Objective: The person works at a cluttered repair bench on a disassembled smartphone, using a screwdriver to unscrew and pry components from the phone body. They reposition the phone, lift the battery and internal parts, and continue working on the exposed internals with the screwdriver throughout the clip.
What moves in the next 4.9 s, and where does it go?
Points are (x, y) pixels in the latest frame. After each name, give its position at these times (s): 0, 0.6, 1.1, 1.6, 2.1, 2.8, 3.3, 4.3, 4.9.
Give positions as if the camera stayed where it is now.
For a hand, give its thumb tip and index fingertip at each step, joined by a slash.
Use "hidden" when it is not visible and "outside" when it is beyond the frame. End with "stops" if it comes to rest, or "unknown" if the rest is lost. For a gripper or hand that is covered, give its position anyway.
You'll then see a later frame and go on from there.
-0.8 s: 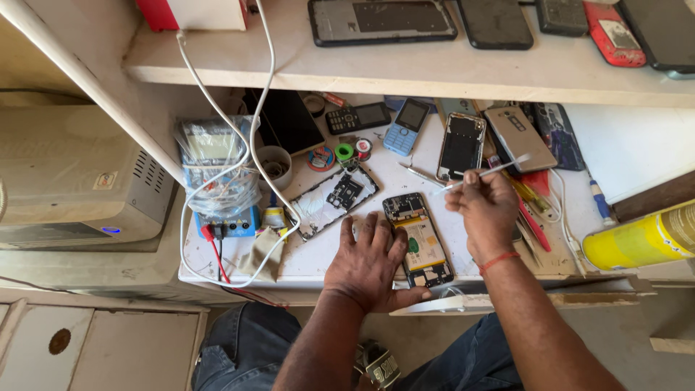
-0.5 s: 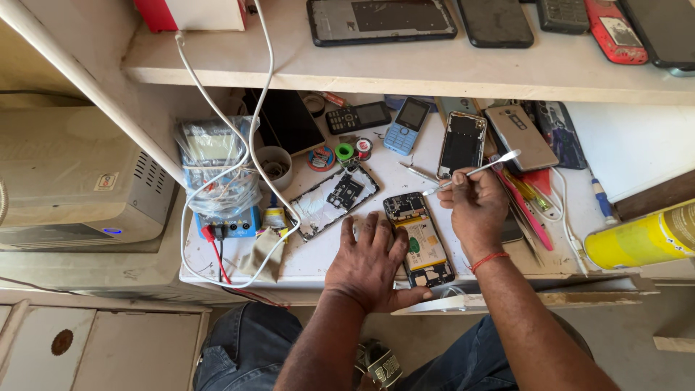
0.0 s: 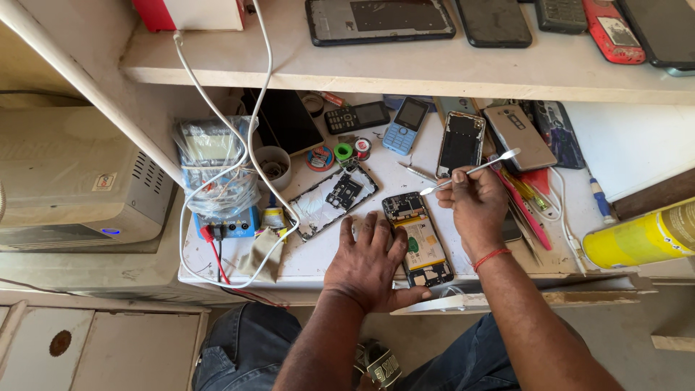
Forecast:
double-ended metal spudger: (471, 172) (469, 169) (467, 167) (465, 165) (436, 186) (434, 218) stops
small silver tweezers: (419, 173) (419, 173) (419, 173) (419, 173) (419, 173) (420, 174) (433, 167) (428, 186) (420, 185)
right hand: (457, 173)/(455, 175) (455, 170)/(452, 173) (454, 169)/(450, 171) (453, 167)/(450, 171) (436, 199)/(441, 194) (435, 191)/(438, 179) (438, 175)/(440, 171) (414, 191)/(420, 188) (408, 188)/(415, 185)

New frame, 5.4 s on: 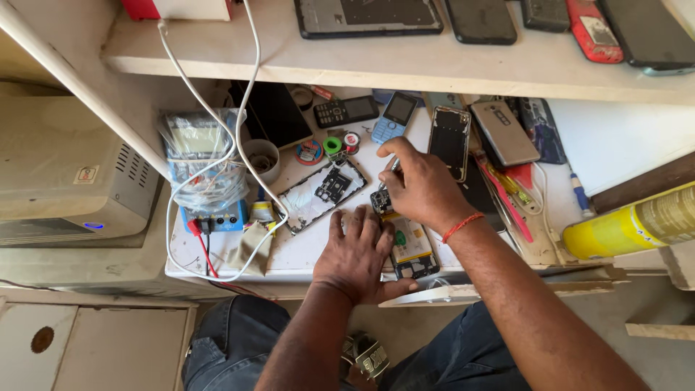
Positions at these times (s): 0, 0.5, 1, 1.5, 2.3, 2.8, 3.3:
right hand: (381, 175)/(385, 153) (372, 181)/(393, 173) (381, 184)/(408, 178) (387, 188)/(379, 180) (386, 189)/(391, 180) (389, 191)/(382, 178) (394, 176)/(392, 174)

